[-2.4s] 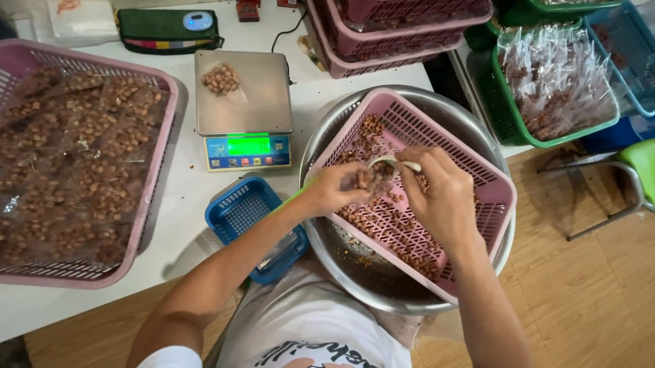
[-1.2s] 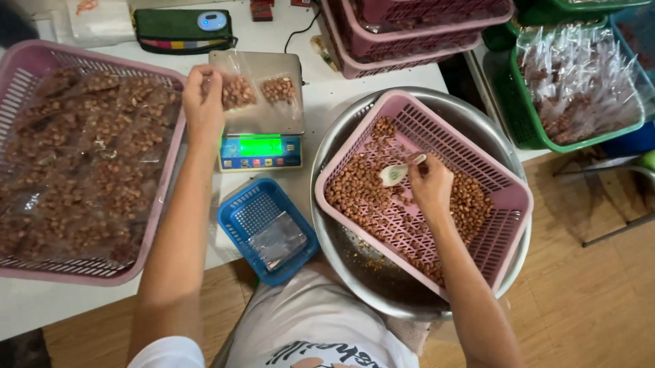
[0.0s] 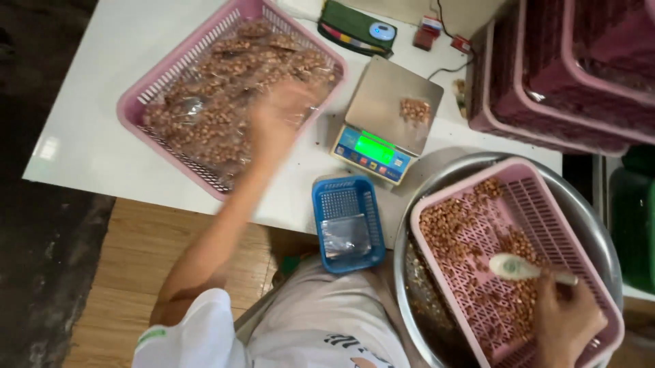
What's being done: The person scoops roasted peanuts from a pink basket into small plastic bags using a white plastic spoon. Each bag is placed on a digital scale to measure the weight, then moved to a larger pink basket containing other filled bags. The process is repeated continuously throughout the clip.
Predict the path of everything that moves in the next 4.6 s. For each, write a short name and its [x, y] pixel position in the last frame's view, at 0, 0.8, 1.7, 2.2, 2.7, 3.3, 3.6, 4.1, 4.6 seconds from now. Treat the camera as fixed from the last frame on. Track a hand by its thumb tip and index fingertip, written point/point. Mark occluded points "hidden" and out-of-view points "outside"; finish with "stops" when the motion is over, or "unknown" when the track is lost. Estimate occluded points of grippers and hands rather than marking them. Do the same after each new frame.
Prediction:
white plastic spoon: [527, 271] [517, 249] [492, 233] [543, 245] [557, 262] [513, 255] [535, 252] [557, 254] [517, 280]
small clear peanut bag: [413, 112] [413, 112] [413, 112] [413, 112] [413, 112] [417, 117] [444, 184] [459, 243] [252, 148]
small clear peanut bag: hidden hidden [428, 221] [482, 245] [471, 214] [379, 90] stops
left hand: [299, 110]/[310, 101] [347, 234]/[340, 218] [429, 227]/[423, 226] [469, 264]/[485, 238] [487, 230]/[491, 225] [416, 113]/[417, 110] [466, 215]/[470, 169] [481, 265]/[490, 233] [268, 162]/[270, 153]
right hand: [547, 271]/[556, 283] [531, 251]/[532, 254] [510, 234]/[509, 234] [552, 251]/[554, 248] [583, 263]/[584, 265] [533, 256]/[534, 253] [552, 253]/[556, 250] [590, 260]/[594, 261] [539, 284]/[541, 282]

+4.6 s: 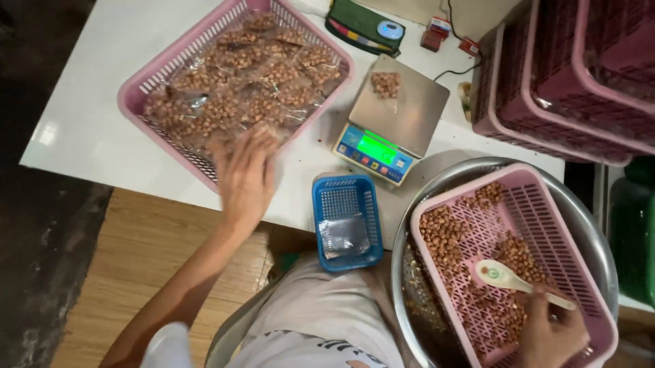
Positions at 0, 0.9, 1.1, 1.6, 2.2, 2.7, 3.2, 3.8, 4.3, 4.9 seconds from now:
white plastic spoon: [517, 283] [474, 236] [456, 223] [519, 232] [570, 254] [552, 265] [504, 280] [531, 246] [549, 259] [540, 305]
small clear peanut bag: [386, 87] [386, 87] [386, 87] [386, 87] [386, 87] [386, 87] [388, 86] [456, 240] [458, 252] hidden
small clear peanut bag: hidden hidden [375, 201] [436, 222] [477, 243] [465, 224] [421, 117] stops
left hand: [274, 155]/[276, 146] [360, 207]/[357, 214] [377, 213]/[387, 203] [442, 226]/[440, 215] [470, 264]/[488, 239] [482, 227]/[484, 229] [386, 93]/[394, 87] [452, 272]/[491, 227] [463, 269]/[502, 230] [355, 156]/[366, 146]
right hand: [538, 288]/[541, 286] [479, 229]/[479, 236] [447, 219]/[449, 221] [534, 236]/[533, 231] [581, 256]/[584, 251] [580, 269]/[582, 269] [519, 284]/[523, 276] [503, 247]/[510, 239] [524, 269]/[527, 238] [511, 271]/[522, 256]

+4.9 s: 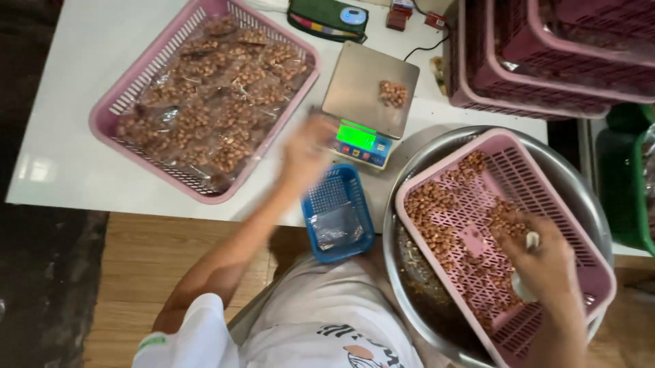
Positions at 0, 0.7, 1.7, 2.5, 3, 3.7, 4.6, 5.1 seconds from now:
white plastic spoon: [528, 266] [535, 257] hidden [520, 204] [535, 215] [521, 247] [554, 233] [542, 238]
small clear peanut bag: [393, 96] [393, 96] [393, 96] [393, 96] [393, 96] [393, 96] [464, 226] [421, 189]
small clear peanut bag: hidden hidden [344, 184] [437, 205] [461, 224] [367, 84] [357, 82] [357, 82]
left hand: [328, 146]/[337, 135] [337, 231]/[327, 211] [345, 196]/[359, 186] [439, 220]/[437, 207] [454, 244]/[470, 215] [384, 84]/[382, 82] [451, 244]/[486, 213] [438, 193]/[439, 198]
right hand: [497, 236]/[506, 220] [506, 254]/[512, 247] [491, 256]/[502, 255] [535, 197]/[540, 193] [555, 211]/[558, 205] [533, 234]/[533, 249] [574, 228]/[578, 225] [565, 233]/[573, 236]

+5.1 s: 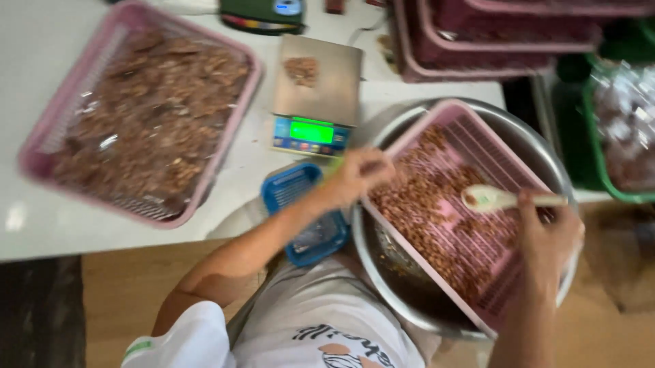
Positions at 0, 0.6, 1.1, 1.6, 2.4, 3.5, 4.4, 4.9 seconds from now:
white plastic spoon: [506, 199] [511, 187] [414, 179] [465, 180] [514, 184] [459, 192] [509, 194] [503, 194]
small clear peanut bag: [301, 73] [301, 73] [301, 73] [301, 73] [301, 73] [341, 100] [421, 202] [420, 205]
small clear peanut bag: hidden hidden hidden [384, 188] [424, 199] [340, 91] stops
left hand: [395, 174]/[397, 178] [303, 183]/[297, 169] [306, 214]/[301, 208] [389, 191]/[383, 189] [426, 199]/[427, 192] [327, 89]/[329, 88] [420, 220]/[438, 194] [421, 219]/[435, 190]
right hand: [525, 191]/[534, 193] [520, 194]/[523, 189] [411, 184]/[410, 179] [480, 178]/[479, 174] [532, 184]/[533, 180] [467, 194]/[468, 187] [519, 192]/[523, 188] [520, 194]/[521, 192]

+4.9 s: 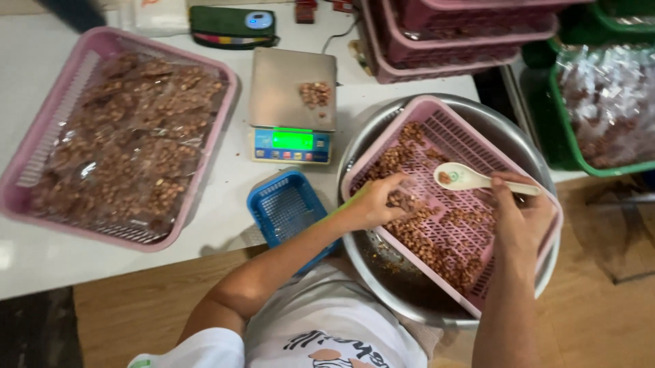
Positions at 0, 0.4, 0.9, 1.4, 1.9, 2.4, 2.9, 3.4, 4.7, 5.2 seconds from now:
white plastic spoon: [479, 180] [473, 178] [440, 216] [437, 239] [401, 179] [462, 179] [457, 175] [429, 177] [471, 177] [494, 179]
small clear peanut bag: hidden hidden hidden hidden hidden [382, 193] [397, 188] [384, 168] [420, 198] [407, 194]
left hand: [405, 213]/[417, 183] [411, 225]/[418, 199] [177, 147]/[139, 145] [291, 225]/[284, 220] [292, 221]/[291, 201] [391, 196]/[385, 196] [412, 195]/[409, 188] [379, 177]/[383, 172] [413, 217]/[426, 197] [413, 192]/[414, 196]
right hand: [495, 179]/[495, 177] [488, 179]/[490, 180] [456, 212]/[456, 210] [435, 225]/[442, 219] [399, 180]/[400, 178] [482, 170]/[484, 168] [472, 169]/[473, 165] [433, 172]/[437, 170] [485, 175]/[485, 173] [516, 172]/[517, 173]

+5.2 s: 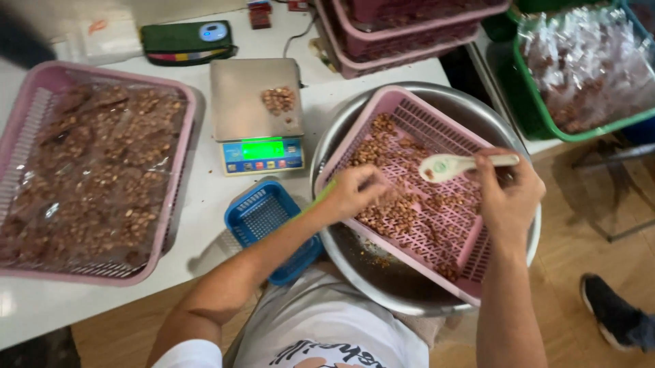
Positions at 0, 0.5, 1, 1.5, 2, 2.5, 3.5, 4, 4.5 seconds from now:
white plastic spoon: [461, 164] [431, 192] [436, 197] [427, 139] [375, 159] [374, 182] [454, 153] [447, 173] [428, 177]
small clear peanut bag: [278, 102] [278, 102] [133, 70] hidden hidden hidden hidden hidden hidden
small clear peanut bag: [381, 189] [237, 93] [242, 94] [242, 94] [242, 94] [242, 94] [242, 94] [242, 94] [252, 110]
small clear peanut bag: hidden hidden hidden hidden hidden [298, 172] [377, 186] [282, 95] [283, 97]
left hand: [385, 187]/[387, 191] [267, 114]/[276, 95] [126, 70]/[130, 75] [285, 235]/[266, 217] [271, 229]/[272, 214] [304, 178]/[309, 170] [387, 186]/[387, 180] [284, 127]/[285, 98] [245, 92]/[240, 90]
right hand: [480, 154]/[482, 155] [445, 184]/[450, 184] [451, 189]/[455, 188] [434, 135]/[435, 134] [384, 160]/[381, 157] [382, 178]/[381, 175] [467, 156]/[464, 151] [464, 165]/[464, 164] [442, 171]/[442, 166]

